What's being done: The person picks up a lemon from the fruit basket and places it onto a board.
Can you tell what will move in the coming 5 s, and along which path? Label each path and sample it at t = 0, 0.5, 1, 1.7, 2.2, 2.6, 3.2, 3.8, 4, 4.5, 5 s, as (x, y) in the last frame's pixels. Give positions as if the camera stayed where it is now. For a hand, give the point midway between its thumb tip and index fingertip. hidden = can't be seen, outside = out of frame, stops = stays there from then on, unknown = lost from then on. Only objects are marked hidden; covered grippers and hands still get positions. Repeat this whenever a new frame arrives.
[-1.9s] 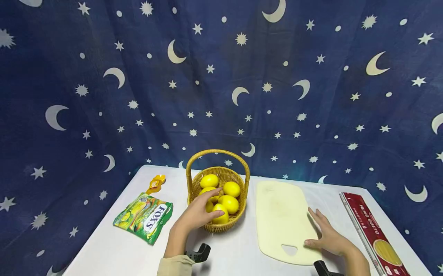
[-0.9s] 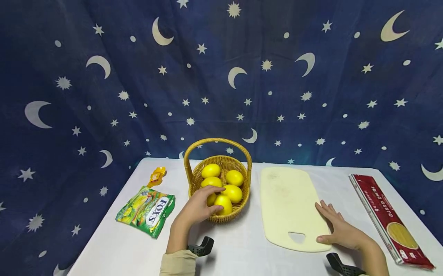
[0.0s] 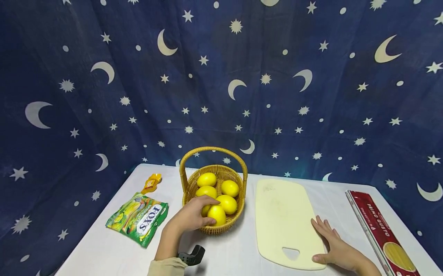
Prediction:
yellow lemon: (216, 216) (216, 217) (216, 216) (216, 215) (216, 215) (214, 214) (225, 207) (281, 194) (282, 192) (269, 188) (267, 189)
left hand: (219, 215) (219, 216) (219, 217) (219, 215) (220, 212) (219, 214) (231, 208) (284, 195) (284, 191) (270, 187) (267, 188)

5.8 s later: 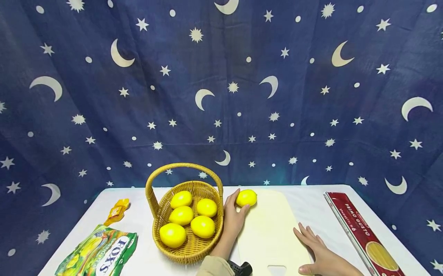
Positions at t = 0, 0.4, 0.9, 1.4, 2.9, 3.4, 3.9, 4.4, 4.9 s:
left hand: (246, 197) (246, 198) (246, 198) (247, 198) (262, 211) (209, 214) (204, 227) (206, 224) (210, 222)

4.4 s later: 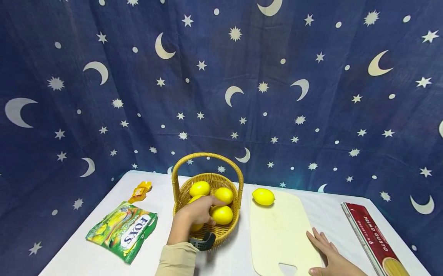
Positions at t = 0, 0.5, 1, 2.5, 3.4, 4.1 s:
yellow lemon: (222, 215) (224, 213) (224, 213) (234, 212) (275, 227) (269, 217)
left hand: (222, 216) (226, 214) (226, 214) (239, 215) (279, 228) (273, 218)

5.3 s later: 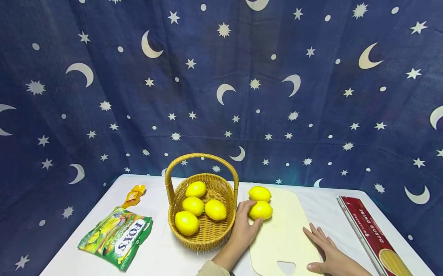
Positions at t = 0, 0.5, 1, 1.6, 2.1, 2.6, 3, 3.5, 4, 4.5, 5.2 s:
left hand: (262, 212) (261, 211) (261, 212) (266, 213) (271, 218) (211, 200) (218, 206) (221, 211) (220, 212) (222, 213) (222, 208)

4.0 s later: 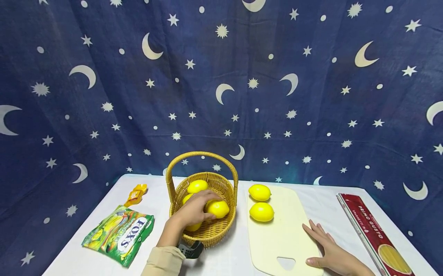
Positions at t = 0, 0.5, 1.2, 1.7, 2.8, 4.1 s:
yellow lemon: (218, 209) (218, 210) (218, 205) (216, 202) (213, 197) (246, 208)
left hand: (220, 209) (222, 210) (222, 206) (220, 203) (218, 198) (250, 211)

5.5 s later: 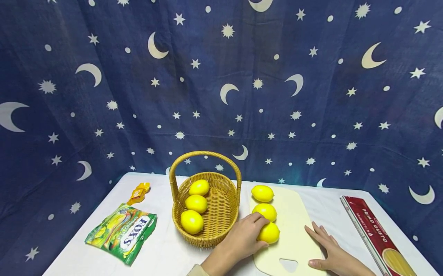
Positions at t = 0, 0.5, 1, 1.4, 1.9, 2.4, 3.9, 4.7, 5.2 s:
yellow lemon: (196, 204) (196, 204) (196, 204) (196, 204) (196, 204) (196, 204) (198, 204) (212, 204) (215, 205)
left hand: (271, 235) (270, 235) (268, 232) (268, 229) (268, 230) (269, 228) (204, 201) (214, 202) (218, 205)

